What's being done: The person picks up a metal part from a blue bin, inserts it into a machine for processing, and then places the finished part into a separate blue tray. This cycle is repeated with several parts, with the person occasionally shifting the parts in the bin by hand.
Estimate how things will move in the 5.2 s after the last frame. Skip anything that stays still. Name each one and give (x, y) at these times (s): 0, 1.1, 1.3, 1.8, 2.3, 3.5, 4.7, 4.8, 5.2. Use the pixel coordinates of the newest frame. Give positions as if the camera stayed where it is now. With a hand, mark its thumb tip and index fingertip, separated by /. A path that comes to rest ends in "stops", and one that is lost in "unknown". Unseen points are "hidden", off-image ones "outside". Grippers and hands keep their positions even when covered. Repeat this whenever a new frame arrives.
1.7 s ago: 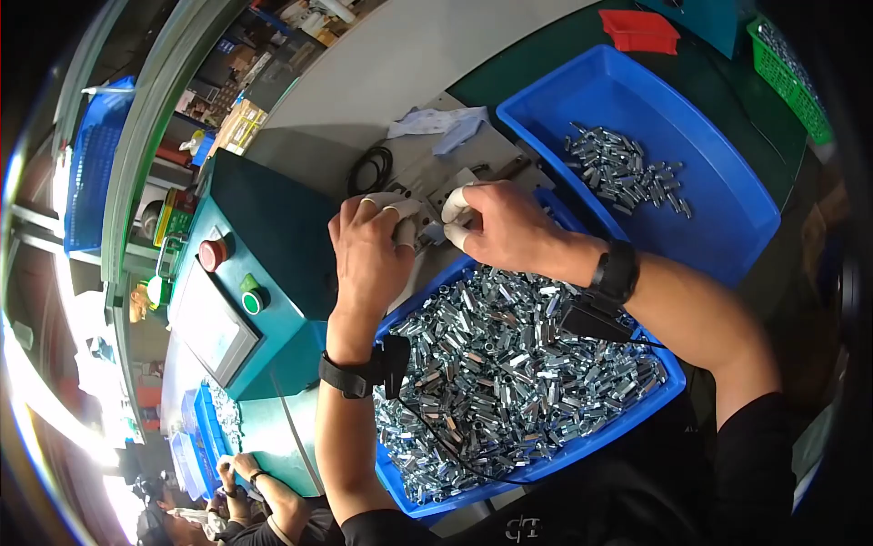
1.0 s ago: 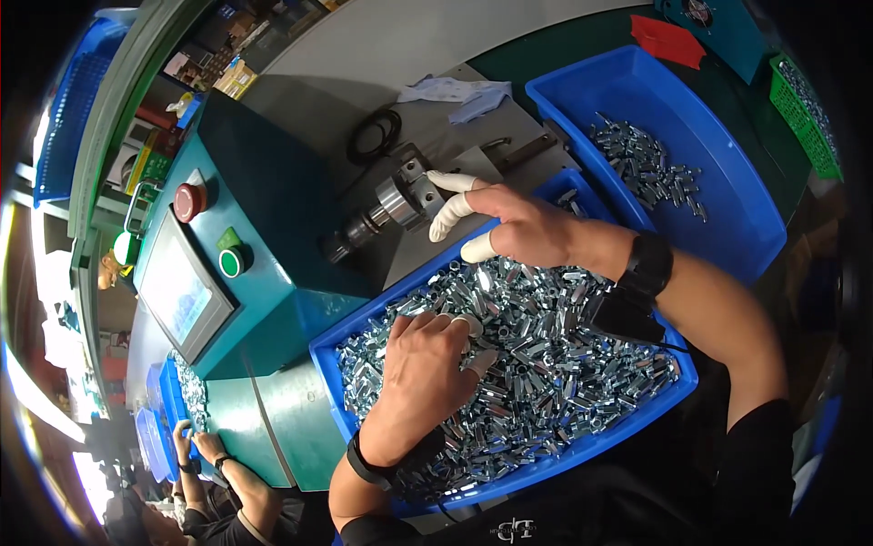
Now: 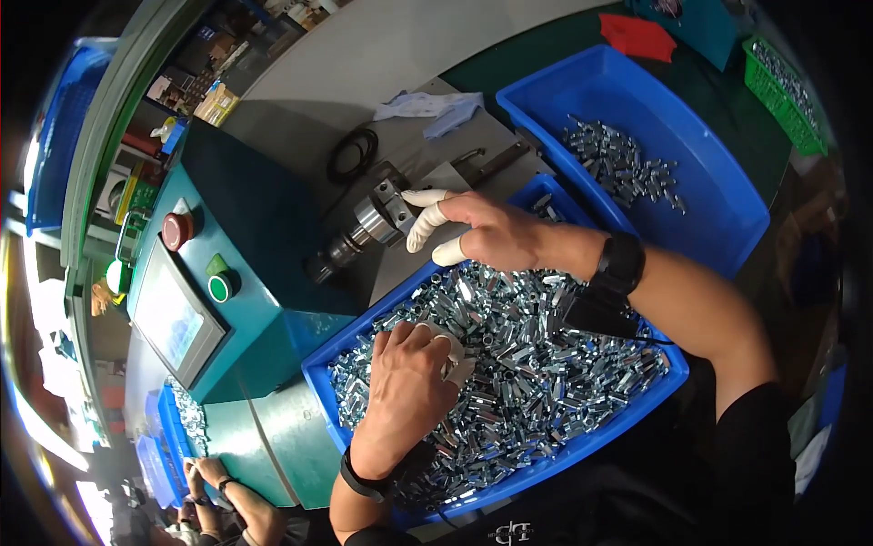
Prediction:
small silver metal part: (397, 198) (419, 181) (416, 170) hidden hidden hidden hidden hidden hidden
small silver metal part: hidden hidden hidden (463, 329) (396, 194) (397, 198) (397, 198) (398, 193) (400, 176)
left hand: (462, 363)/(454, 353) (471, 359)/(479, 345) (468, 357)/(474, 343) (445, 350)/(450, 329) (387, 224)/(378, 202) (451, 364)/(441, 350) (425, 364)/(424, 350) (422, 355)/(420, 340) (422, 328)/(421, 310)
right hand: (440, 260)/(420, 253) (418, 184)/(424, 161) (412, 172)/(428, 154) (536, 117)/(548, 114) (444, 164)/(445, 143) (457, 244)/(428, 253) (432, 216)/(408, 207) (419, 206)/(399, 195) (412, 186)/(415, 174)

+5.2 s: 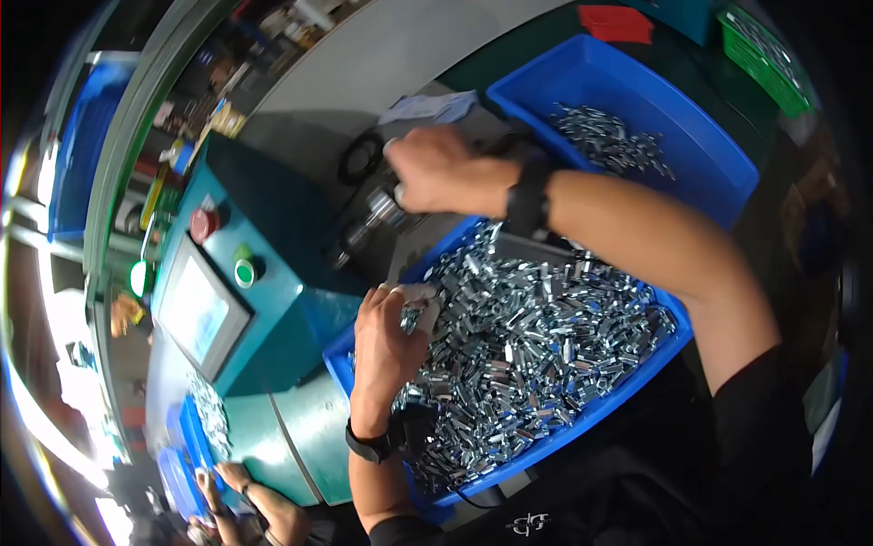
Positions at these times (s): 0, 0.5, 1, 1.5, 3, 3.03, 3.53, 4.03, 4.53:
small silver metal part: (435, 295) (434, 306) (453, 298) (408, 172) (389, 189) (389, 189) (389, 189) (389, 189) (413, 157)
left hand: (429, 313)/(426, 296) (418, 317)/(412, 304) (419, 315)/(413, 300) (378, 202)/(371, 192) (467, 329)/(452, 313) (468, 330)/(453, 314) (463, 335)/(450, 310) (443, 327)/(426, 313) (441, 320)/(423, 311)
right hand: (408, 184)/(410, 173) (537, 119)/(550, 118) (561, 109)/(562, 117) (471, 137)/(475, 137) (448, 215)/(428, 212) (449, 219)/(431, 217) (441, 244)/(427, 244) (441, 240)/(428, 238) (425, 194)/(414, 190)

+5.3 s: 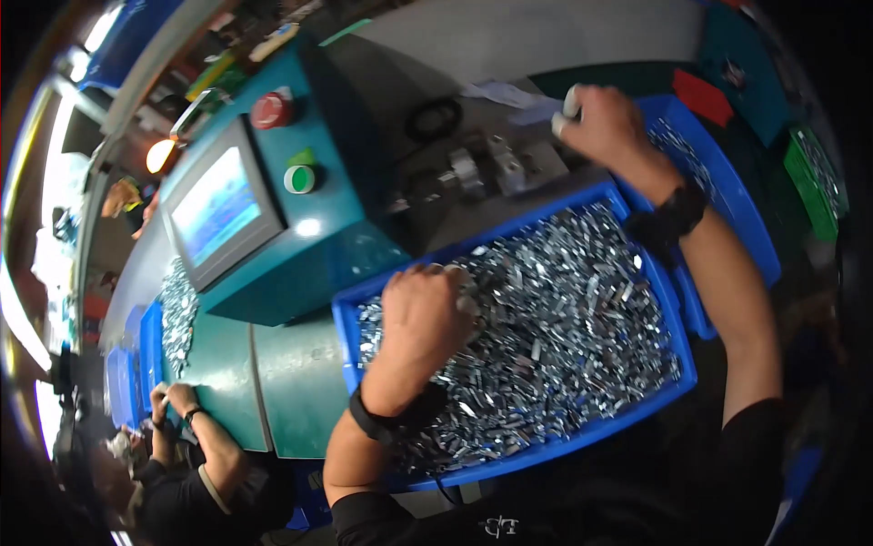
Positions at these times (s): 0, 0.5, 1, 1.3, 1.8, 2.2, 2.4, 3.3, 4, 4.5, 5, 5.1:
small silver metal part: hidden (474, 269) (469, 153) (473, 159) (479, 166) (479, 166) (479, 166) (479, 166) (590, 154) (654, 153) hidden hidden
small silver metal part: hidden hidden hidden hidden hidden hidden hidden hidden hidden (513, 286) (502, 171) (504, 150)
left hand: (461, 303)/(455, 290) (475, 293)/(481, 271) (465, 164)/(461, 154) (464, 166)/(463, 155) (498, 273)/(496, 245) (498, 324)/(493, 298) (499, 329)/(495, 302) (480, 329)/(474, 310) (515, 315)/(509, 305) (500, 294)/(501, 280) (484, 187)/(488, 174) (476, 163)/(480, 154)
right hand: (562, 120)/(576, 112) (602, 135)/(621, 149) (548, 179)/(555, 177) (550, 179)/(558, 180) (543, 212)/(523, 197) (530, 235)/(509, 219) (527, 238)/(507, 222) (525, 186)/(511, 174) (499, 161)/(501, 132) (648, 147)/(663, 143) (543, 170)/(547, 165) (540, 180)/(544, 172)

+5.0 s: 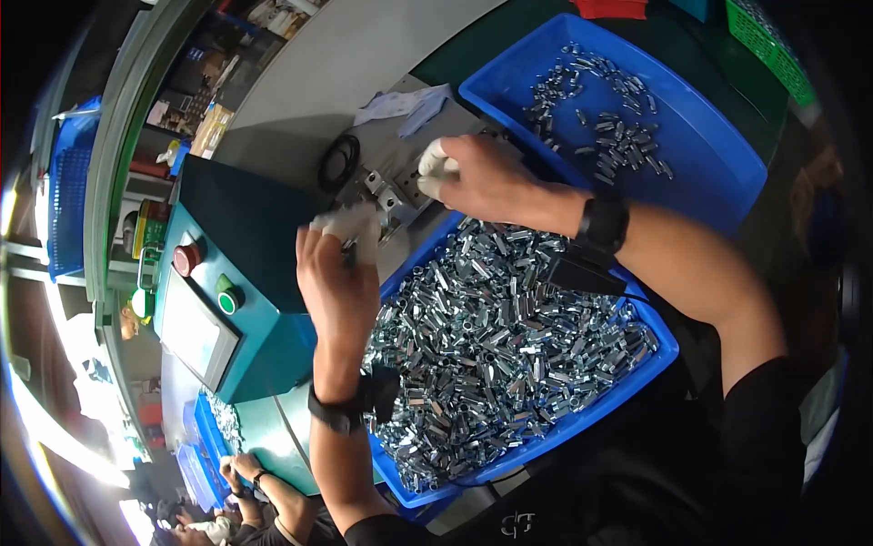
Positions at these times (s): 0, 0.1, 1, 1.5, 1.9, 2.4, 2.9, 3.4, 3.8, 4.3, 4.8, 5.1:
small silver metal part: (378, 212) (378, 184) (371, 201) (371, 201) (371, 201) (371, 201) (371, 201) (371, 201) (371, 201) (384, 181) (397, 161) (405, 149)
left hand: (368, 235)/(364, 223) (357, 212)/(355, 203) (405, 300)/(392, 283) (436, 339)/(422, 321) (419, 347)/(406, 330) (418, 349)/(410, 332) (422, 349)/(413, 335) (421, 349)/(415, 335) (421, 351)/(414, 336) (430, 341)/(421, 326) (442, 331)/(432, 318) (439, 333)/(430, 316)
right hand: (425, 183)/(433, 172) (428, 194)/(434, 179) (437, 218)/(418, 208) (419, 251)/(398, 252) (412, 245)/(394, 246) (409, 258)/(394, 259) (410, 253)/(395, 254) (408, 250)/(395, 256) (407, 257)/(393, 258) (411, 239)/(385, 233) (394, 188)/(383, 161) (402, 153)/(415, 133)

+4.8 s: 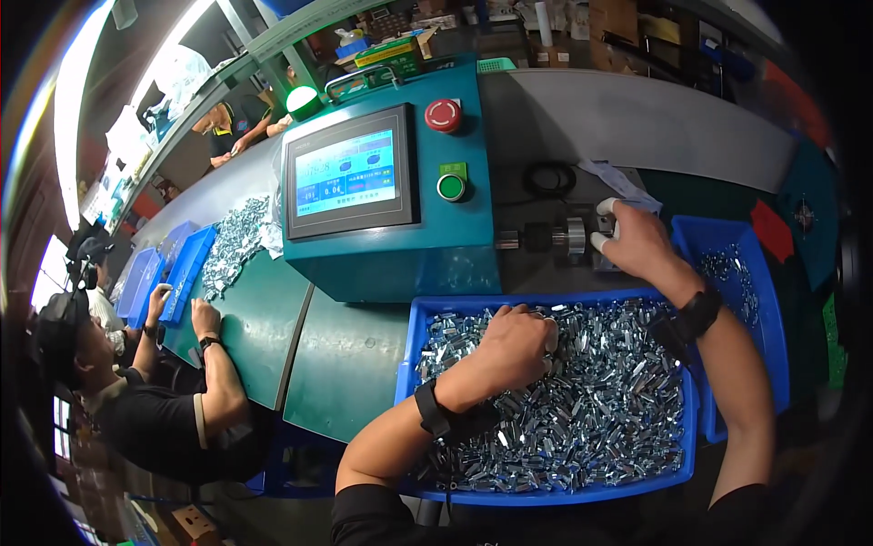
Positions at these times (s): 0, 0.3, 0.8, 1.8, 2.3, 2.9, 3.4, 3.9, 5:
small silver metal part: hidden hidden (559, 308) (583, 227) (597, 234) (597, 234) (597, 234) (597, 234) (610, 202)
left hand: (542, 364)/(542, 349) (542, 363)/(547, 346) (545, 317)/(550, 301) (553, 225)/(558, 215) (572, 262)/(579, 242) (548, 370)/(548, 353) (539, 371)/(543, 358) (530, 375)/(535, 364) (540, 341)/(548, 327)
right hand: (598, 238)/(602, 214) (624, 223)/(640, 219) (700, 268)/(713, 282) (622, 285)/(624, 283) (630, 288)/(628, 284) (595, 303)/(589, 276) (582, 305)/(581, 279) (588, 280)/(591, 258) (602, 223)/(616, 219)

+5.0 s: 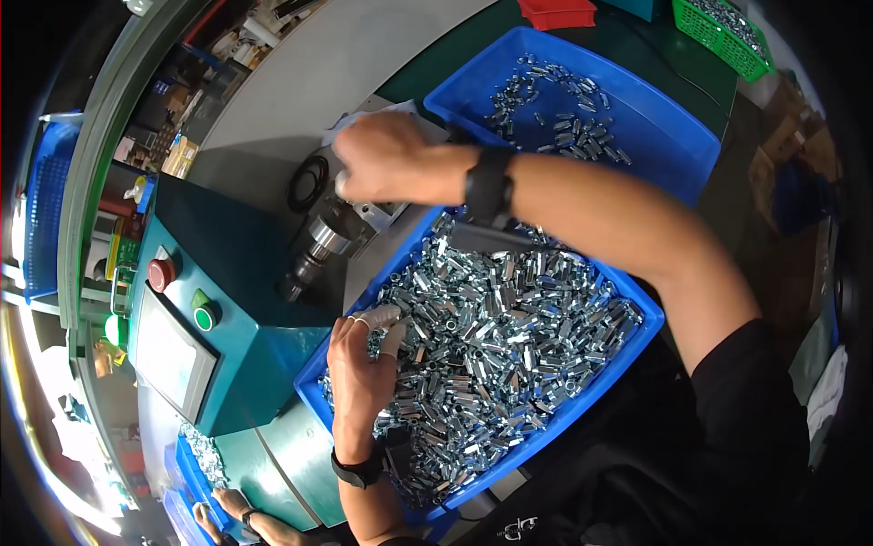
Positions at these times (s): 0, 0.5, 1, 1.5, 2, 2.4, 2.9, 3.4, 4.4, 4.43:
small silver metal part: (402, 318) (389, 309) (335, 254) (353, 201) (356, 203) (355, 204) (355, 204) (355, 204) (339, 186) (339, 186)
left hand: (396, 331)/(391, 314) (384, 321)/(378, 309) (332, 266)/(328, 249) (328, 230)/(323, 227) (331, 230)/(330, 212) (427, 322)/(413, 308) (438, 335)/(423, 315) (435, 338)/(424, 323) (424, 339)/(420, 316) (424, 340)/(420, 318)
right hand: (357, 183)/(370, 163) (470, 95)/(487, 112) (397, 151)/(386, 175) (405, 177)/(412, 195) (408, 188)/(415, 202) (407, 201)/(381, 196) (402, 243)/(389, 243) (397, 242)/(387, 242) (354, 202)/(348, 183) (356, 203)/(353, 186)

